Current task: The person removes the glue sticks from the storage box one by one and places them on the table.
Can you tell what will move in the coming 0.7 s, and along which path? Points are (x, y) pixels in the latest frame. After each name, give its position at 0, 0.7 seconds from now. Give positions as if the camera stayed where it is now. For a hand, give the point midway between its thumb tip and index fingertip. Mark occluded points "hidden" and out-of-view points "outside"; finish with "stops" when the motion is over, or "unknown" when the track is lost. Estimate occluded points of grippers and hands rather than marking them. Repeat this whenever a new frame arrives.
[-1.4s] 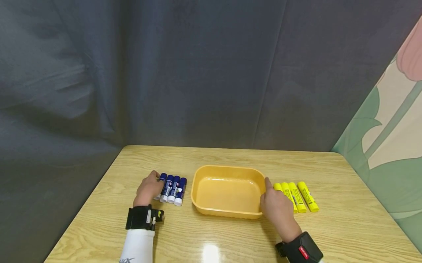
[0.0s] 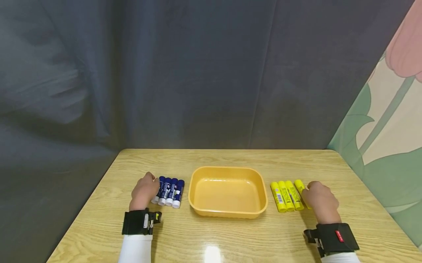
left hand: (160, 180) (189, 174)

